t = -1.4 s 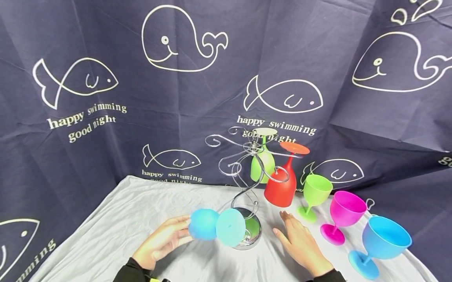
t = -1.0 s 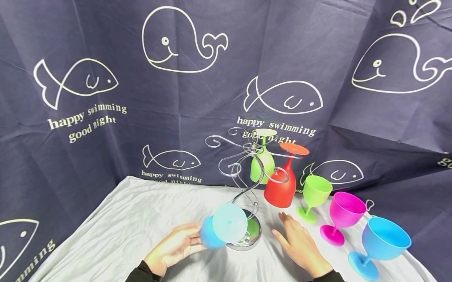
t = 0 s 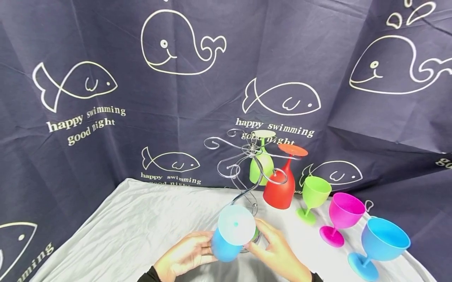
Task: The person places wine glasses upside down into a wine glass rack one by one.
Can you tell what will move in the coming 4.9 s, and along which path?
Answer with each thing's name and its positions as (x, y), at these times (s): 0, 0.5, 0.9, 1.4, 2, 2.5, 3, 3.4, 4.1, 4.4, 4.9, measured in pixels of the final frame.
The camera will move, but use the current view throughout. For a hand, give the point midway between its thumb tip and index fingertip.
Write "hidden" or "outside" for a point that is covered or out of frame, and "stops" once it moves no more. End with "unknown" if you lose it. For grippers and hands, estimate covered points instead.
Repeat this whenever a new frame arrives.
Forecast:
blue plastic wine glass: (230, 237) (231, 240) (233, 240) (235, 242) (244, 241) (256, 240) (276, 234) (290, 222) (272, 198) (267, 199) (272, 206)
left hand: (214, 240) (217, 241) (218, 239) (213, 233) (191, 216) (185, 217) stops
right hand: (243, 235) (236, 237) (238, 237) (240, 236) (250, 233) (260, 229) (280, 218) (300, 207) (274, 182) (267, 187) (275, 191)

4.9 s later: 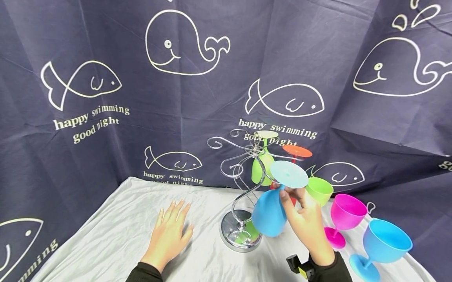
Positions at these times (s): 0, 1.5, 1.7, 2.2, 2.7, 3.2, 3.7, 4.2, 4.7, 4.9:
green plastic wine glass: (319, 195) (319, 195) (319, 195) (319, 195) (319, 195) (319, 195) (312, 200) (312, 200) (308, 204) (306, 210)
right hand: (277, 191) (285, 195) (289, 195) (307, 190) (307, 190) (307, 195) (306, 200) (308, 201) (314, 200) (315, 199)

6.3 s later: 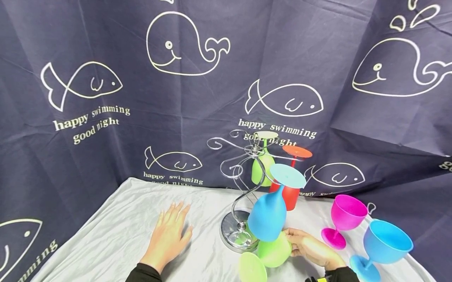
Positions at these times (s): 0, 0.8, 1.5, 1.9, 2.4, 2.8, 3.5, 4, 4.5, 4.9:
green plastic wine glass: (268, 255) (253, 256) (242, 253) (238, 253) (236, 250) (231, 245) (217, 235) (211, 231) (205, 226) (197, 210)
left hand: (186, 219) (223, 240) (235, 248) (235, 244) (232, 240) (228, 236) (215, 227) (209, 222) (202, 216) (191, 199)
right hand: (281, 241) (261, 251) (249, 254) (243, 253) (245, 251) (251, 247) (281, 225) (288, 222) stops

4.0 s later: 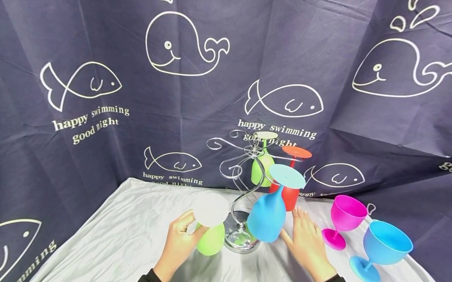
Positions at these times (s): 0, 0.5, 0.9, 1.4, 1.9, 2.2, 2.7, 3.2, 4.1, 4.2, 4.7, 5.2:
green plastic wine glass: (210, 231) (205, 227) (196, 211) (188, 180) (201, 165) (214, 162) (231, 160) (237, 156) (235, 158) stops
left hand: (208, 222) (201, 217) (190, 199) (182, 168) (197, 150) (210, 147) (231, 145) (238, 140) (233, 144) (232, 144) (232, 146) (229, 148)

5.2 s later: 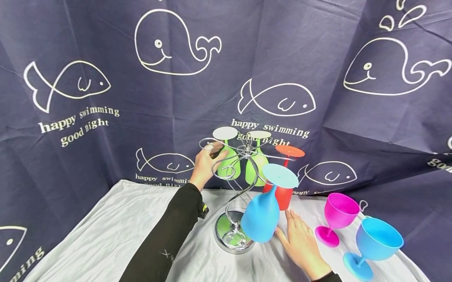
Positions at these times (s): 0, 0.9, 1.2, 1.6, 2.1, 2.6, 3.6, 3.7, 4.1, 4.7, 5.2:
magenta plastic wine glass: (338, 216) (338, 216) (338, 216) (338, 216) (338, 216) (338, 216) (338, 216) (338, 216) (338, 216) (332, 215) (326, 221)
left hand: (223, 148) (199, 195) (194, 208) (190, 216) stops

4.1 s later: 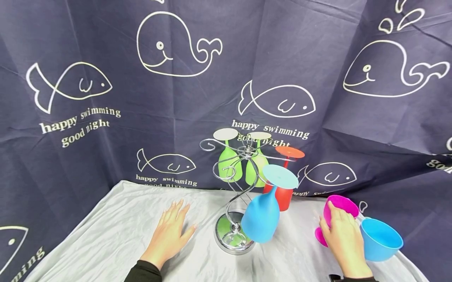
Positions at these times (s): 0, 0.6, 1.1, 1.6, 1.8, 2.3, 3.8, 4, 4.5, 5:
magenta plastic wine glass: (337, 212) (332, 216) (326, 222) (306, 231) (297, 235) (275, 254) (238, 253) (237, 252) (235, 255) (233, 254)
left hand: (189, 217) (189, 217) (189, 217) (188, 217) (188, 217) (188, 218) (202, 222) (215, 229) (233, 242) (233, 240)
right hand: (326, 213) (327, 215) (332, 215) (321, 222) (316, 228) (297, 247) (246, 267) (245, 265) (243, 265) (239, 263)

